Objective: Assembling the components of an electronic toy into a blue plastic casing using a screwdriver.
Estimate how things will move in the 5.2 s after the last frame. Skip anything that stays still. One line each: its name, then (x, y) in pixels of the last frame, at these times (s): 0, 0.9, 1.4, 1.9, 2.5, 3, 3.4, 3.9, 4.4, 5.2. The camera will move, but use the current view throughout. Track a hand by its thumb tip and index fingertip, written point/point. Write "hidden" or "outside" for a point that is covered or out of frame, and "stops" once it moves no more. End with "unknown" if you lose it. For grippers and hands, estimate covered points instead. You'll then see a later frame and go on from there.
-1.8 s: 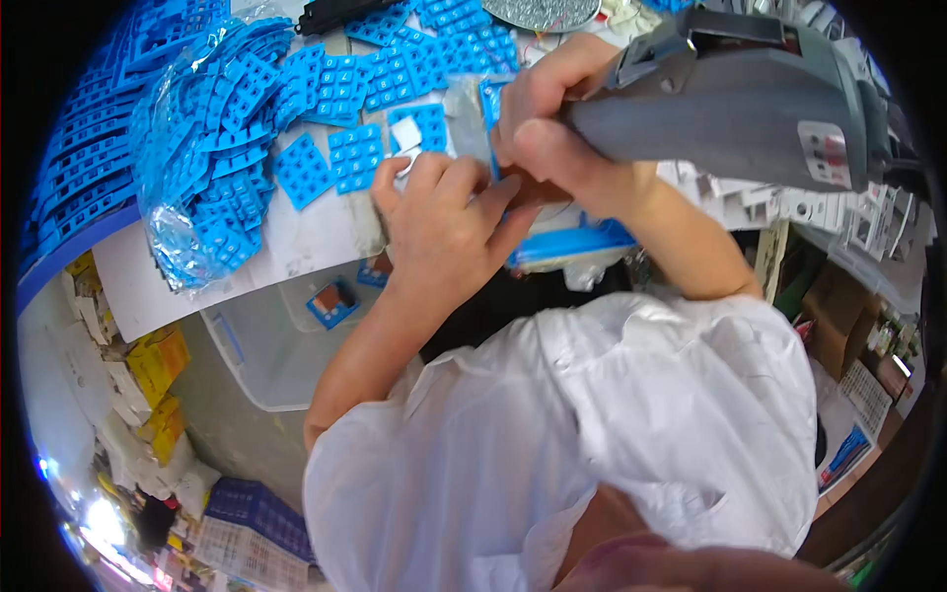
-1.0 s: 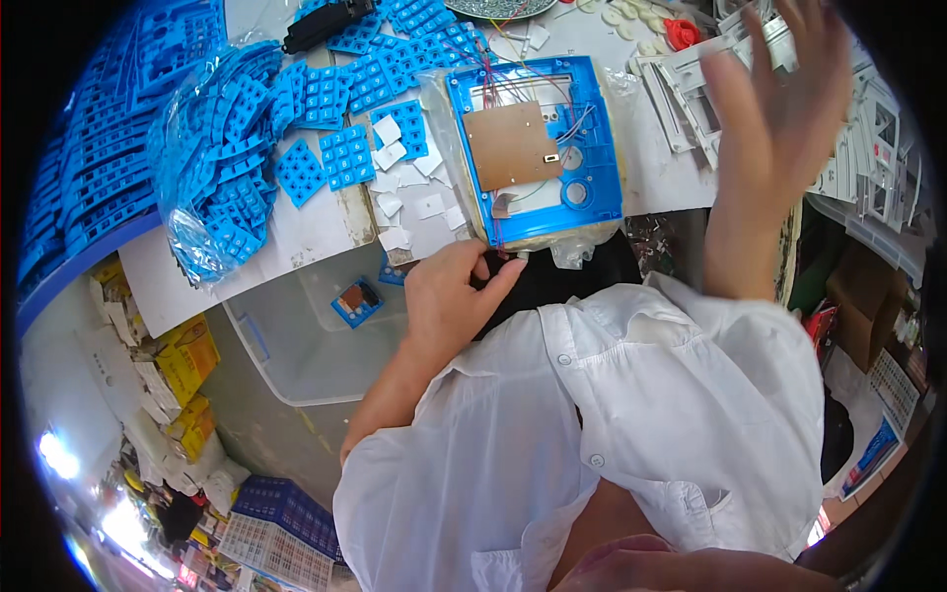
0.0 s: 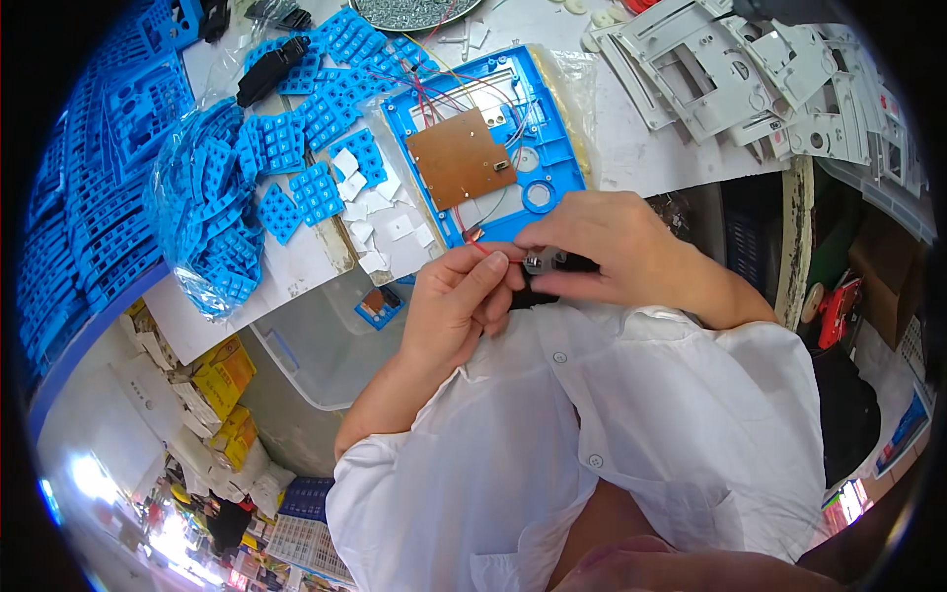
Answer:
small brown circuit board with thin wires: (472, 234) (473, 176) (450, 193) (450, 193) (450, 193) (450, 193) (466, 199) (486, 206) (488, 205) (492, 201)
small metal contact on a red wire: (531, 262) (546, 223) (568, 218) (573, 219) (568, 211) (577, 211) hidden hidden hidden hidden
left hand: (491, 254)/(516, 252) (471, 158)/(480, 150) (528, 250)/(539, 223) (531, 248)/(558, 223) (539, 247)/(568, 223) (462, 210)/(458, 172) (479, 213)/(472, 203) (489, 230)/(480, 209) (488, 224)/(482, 210) (480, 221)/(476, 215)
right hand: (544, 265)/(531, 246) (557, 231)/(555, 216) (583, 222)/(581, 210) (582, 220)/(580, 209) (590, 213)/(593, 179) (607, 178)/(614, 137) (531, 209)/(521, 183) (513, 198)/(511, 192) stops

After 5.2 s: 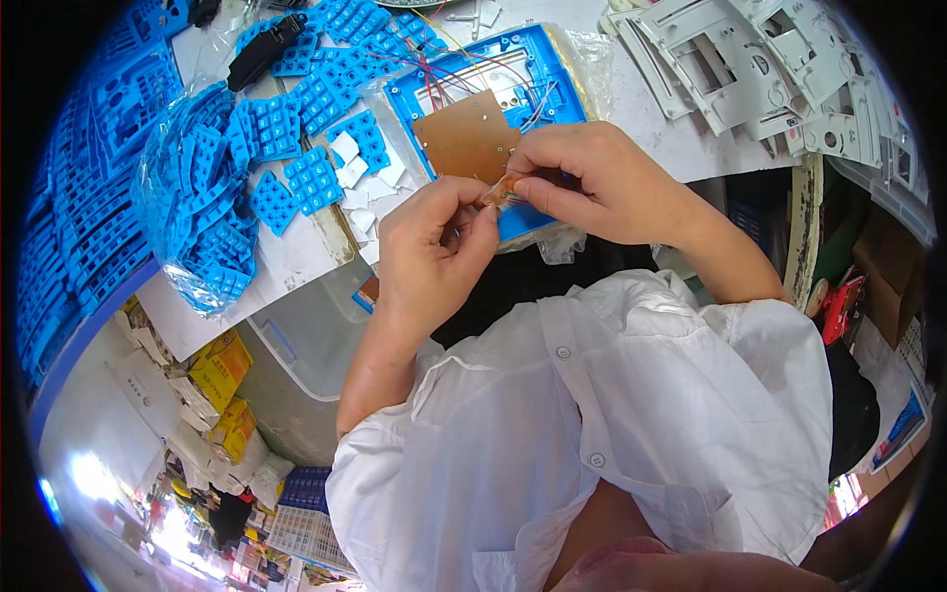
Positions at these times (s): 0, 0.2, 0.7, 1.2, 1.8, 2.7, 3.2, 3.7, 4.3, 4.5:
small brown circuit board with thin wires: (503, 189) (504, 187) (504, 191) (500, 183) (495, 185) (507, 183) hidden hidden hidden (484, 208)
small white square pad: hidden hidden hidden hidden hidden (499, 186) (501, 222) (509, 209) hidden hidden
left hand: (489, 211)/(486, 204) (489, 210)/(485, 204) (488, 212)/(485, 210) (481, 218)/(478, 214) (489, 209)/(484, 203) (487, 193)/(491, 185) (517, 167)/(507, 191) (519, 198)/(513, 194) (498, 212)/(507, 187) (481, 212)/(480, 191)
right hand: (527, 187)/(529, 181) (527, 189)/(527, 180) (523, 196)/(524, 190) (513, 186)/(515, 182) (518, 192)/(512, 176) (530, 211)/(526, 201) (540, 222)/(533, 220) (546, 211)/(545, 210) (547, 227)/(511, 211) (551, 231)/(531, 214)

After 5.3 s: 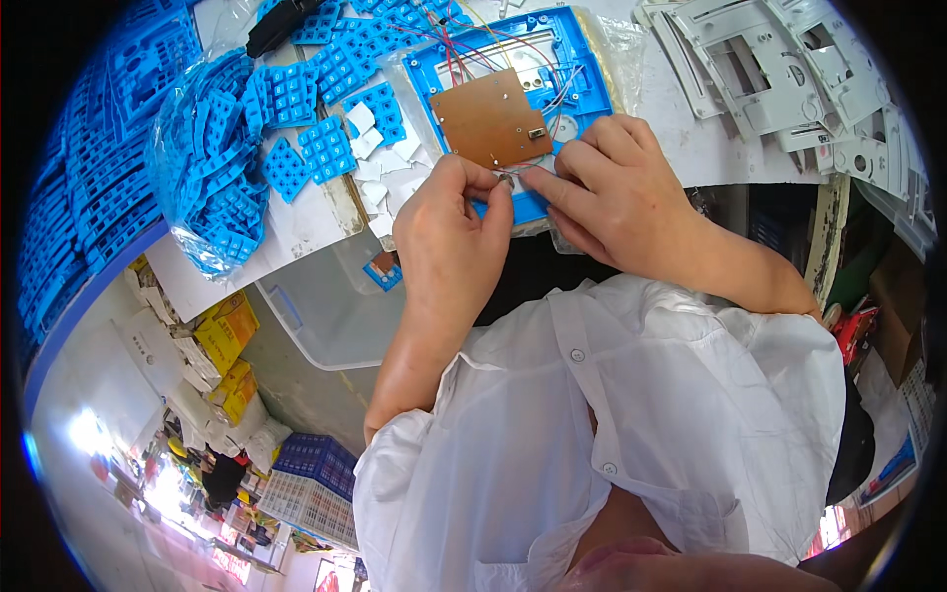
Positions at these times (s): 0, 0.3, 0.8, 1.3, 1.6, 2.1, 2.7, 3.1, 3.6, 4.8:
small white square pad: hidden hidden hidden hidden hidden hidden hidden (489, 183) (329, 212) hidden
left hand: (500, 186)/(486, 190) (497, 185)/(486, 187) (497, 185)/(486, 185) (498, 182)/(490, 180) (497, 181)/(488, 180) (500, 186)/(491, 184) (501, 181)/(489, 182) (490, 198)/(482, 173) (324, 222)/(304, 207) (388, 214)/(382, 207)
right hand: (561, 210)/(534, 176) (557, 218)/(529, 190) (552, 215)/(531, 182) (550, 216)/(527, 182) (548, 217)/(522, 189) (549, 218)/(531, 180) (548, 220)/(529, 187) (543, 221)/(523, 182) (544, 229)/(521, 185) (548, 240)/(495, 189)

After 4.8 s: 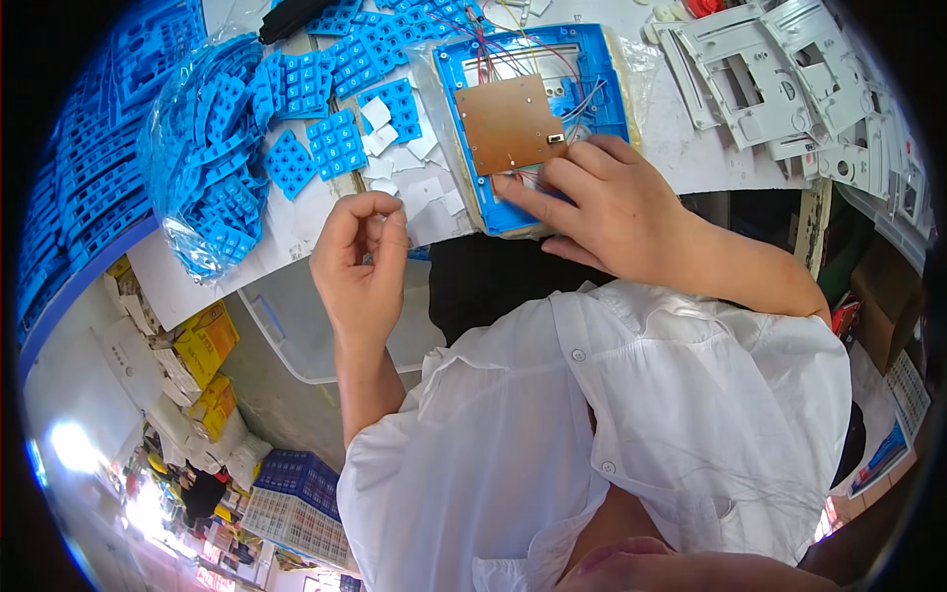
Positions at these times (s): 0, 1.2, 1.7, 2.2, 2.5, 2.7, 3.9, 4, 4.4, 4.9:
left hand: (399, 212)/(393, 204) (505, 90)/(500, 75) (501, 113)/(503, 103) (508, 105)/(509, 75) (501, 109)/(497, 49) (505, 122)/(514, 62) (549, 104)/(543, 81) (540, 99)/(536, 82) (499, 105)/(505, 94) (503, 106)/(503, 95)
right hand: (556, 243)/(509, 189) (613, 156)/(623, 141) (525, 67)/(544, 51) (544, 49)/(549, 45) (550, 63)/(555, 55) (532, 113)/(528, 100) (578, 90)/(583, 80) (585, 85)/(588, 77) (565, 91)/(569, 82) (554, 92)/(570, 78)

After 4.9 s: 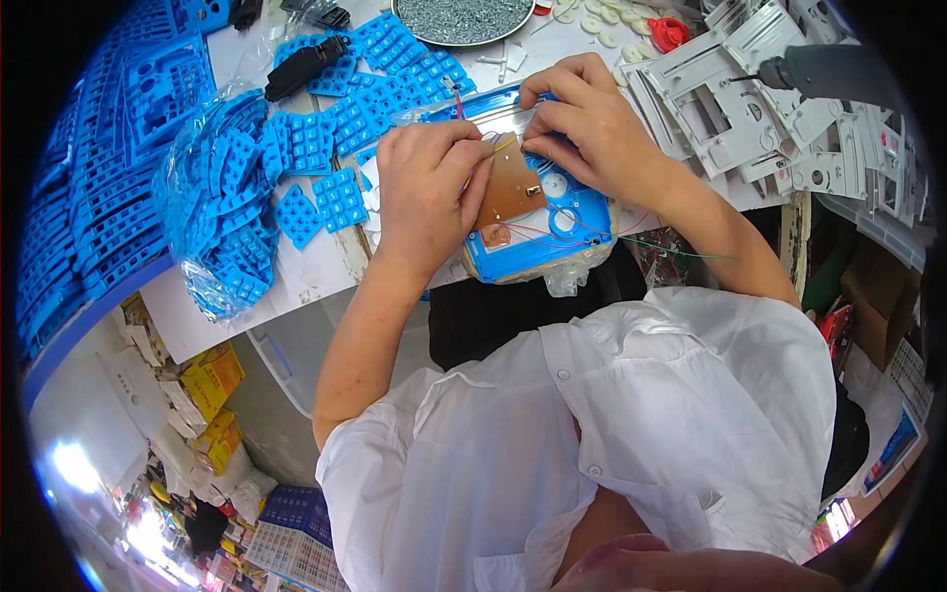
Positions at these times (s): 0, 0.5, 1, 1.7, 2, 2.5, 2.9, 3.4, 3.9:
left hand: (487, 162)/(487, 153) (496, 165)/(499, 154) (464, 104)/(456, 105) (505, 138)/(509, 132) (515, 146)/(513, 140) (522, 168)/(520, 161) (505, 125)/(514, 122) (515, 176)/(515, 164) (506, 122)/(496, 121)
right hand: (533, 146)/(546, 132) (546, 184)/(549, 153) (541, 186)/(542, 152) (556, 188)/(546, 151) (583, 170)/(575, 137) (605, 166)/(595, 127) (604, 159)/(595, 124) (617, 162)/(608, 126) (549, 181)/(539, 156)

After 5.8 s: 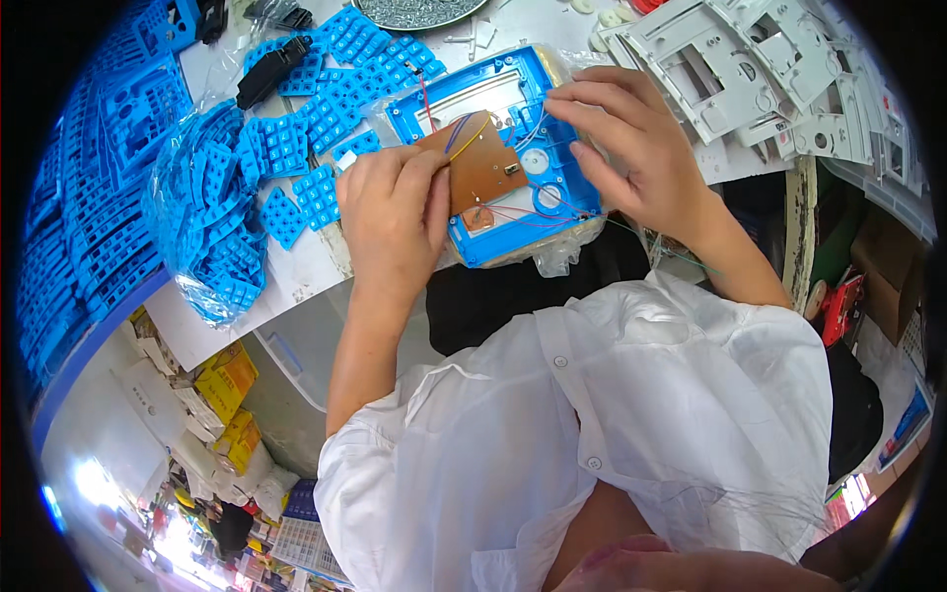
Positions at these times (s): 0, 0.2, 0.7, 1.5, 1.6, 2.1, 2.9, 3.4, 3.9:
yellow wire: (471, 138) (497, 164) (505, 157) (492, 158) (490, 158) (481, 158) (487, 148) (487, 148) hidden
small black component on red wires: (414, 70) (414, 70) (414, 70) (414, 70) (414, 70) (433, 71) (448, 114) (457, 120) hidden
left hand: (450, 174)/(450, 157) (481, 167)/(487, 139) (435, 201)/(445, 186) (445, 167)/(445, 155) (445, 174)/(445, 165) (438, 89)/(427, 84) (450, 124)/(448, 119) (453, 133)/(454, 125) (482, 153)/(483, 141)
right hand: (574, 149)/(553, 114) (568, 153)/(547, 129) (534, 154)/(512, 125) (470, 113)/(460, 95) (456, 129)/(442, 112) (508, 215)/(496, 203) (537, 114)/(478, 82) (533, 76)/(460, 44) outside

